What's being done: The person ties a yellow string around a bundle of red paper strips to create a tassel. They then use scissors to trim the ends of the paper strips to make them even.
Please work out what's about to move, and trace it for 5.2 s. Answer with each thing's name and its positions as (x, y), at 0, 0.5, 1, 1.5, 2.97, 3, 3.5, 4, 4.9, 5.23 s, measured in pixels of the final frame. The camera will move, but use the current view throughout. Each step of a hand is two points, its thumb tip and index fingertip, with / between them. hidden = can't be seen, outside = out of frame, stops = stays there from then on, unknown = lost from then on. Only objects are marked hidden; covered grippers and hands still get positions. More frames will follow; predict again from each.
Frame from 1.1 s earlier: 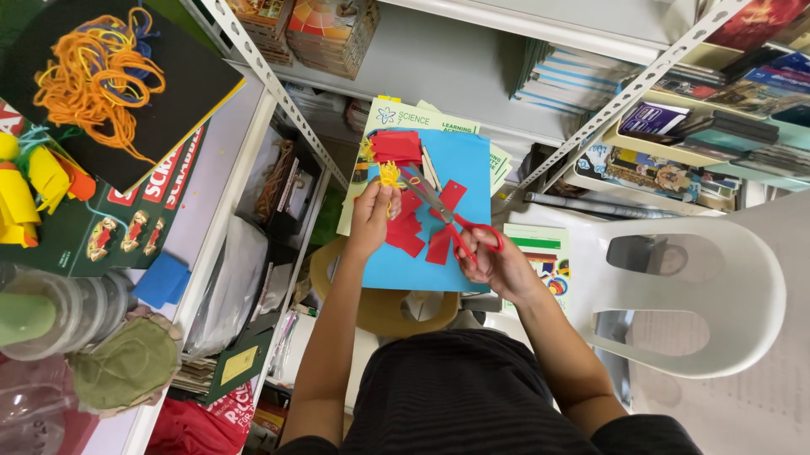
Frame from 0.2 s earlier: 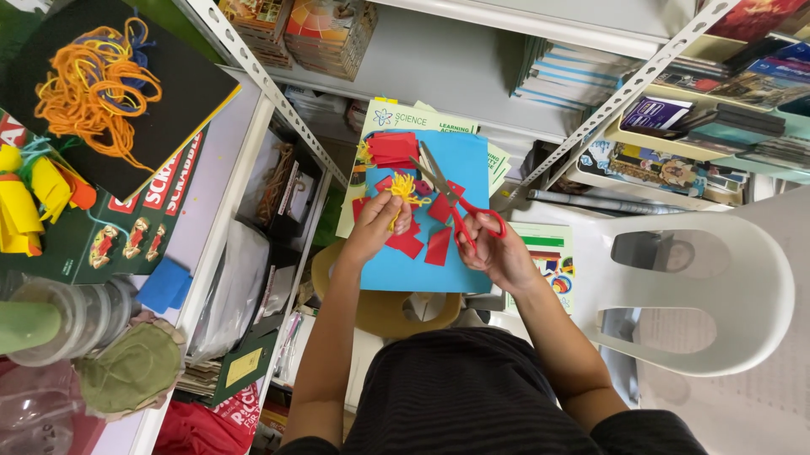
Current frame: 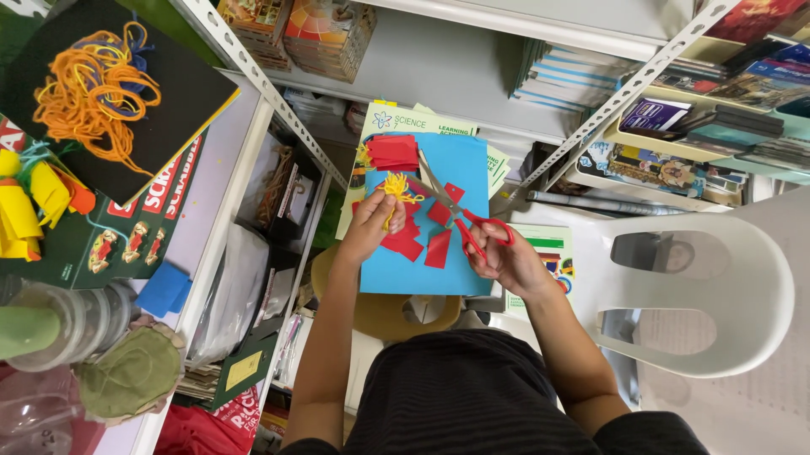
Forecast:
red-handled scissors: (456, 210) (450, 221) (451, 220) (461, 221) (470, 215) (471, 215) (468, 220) (447, 225) (406, 219) (401, 210)
small yellow yarn tassel: (395, 188) (388, 189) (402, 196) (404, 199) (408, 203) (408, 203) (410, 205) (404, 206) (367, 191) (377, 195)
left hand: (393, 197)/(396, 213) (387, 197)/(387, 213) (399, 203)/(395, 219) (395, 204)/(390, 221) (397, 203)/(385, 221) (395, 202)/(385, 221) (400, 205)/(384, 217) (396, 206)/(385, 217) (359, 195)/(350, 208) (368, 198)/(362, 211)
right hand: (491, 224)/(480, 249) (479, 228)/(476, 248) (481, 226)/(480, 245) (500, 231)/(491, 249) (510, 223)/(503, 243) (514, 223)/(506, 244) (507, 228)/(502, 246) (483, 230)/(484, 252) (439, 234)/(429, 257) (434, 226)/(420, 252)

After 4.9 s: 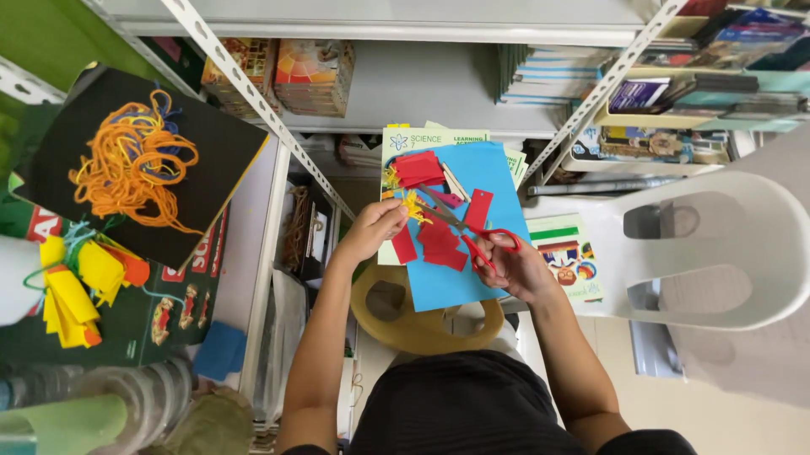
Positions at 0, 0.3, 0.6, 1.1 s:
red-handled scissors: (461, 226) (455, 218) (468, 210) (472, 204)
small yellow yarn tassel: (411, 206) (423, 208) (418, 203) (391, 187)
left hand: (404, 211)/(396, 225) (415, 212)/(409, 227) (410, 208)/(404, 225) (385, 196)/(395, 196)
right hand: (498, 235)/(490, 259) (492, 227)/(482, 256) (495, 222)/(489, 250) (483, 228)/(469, 230)

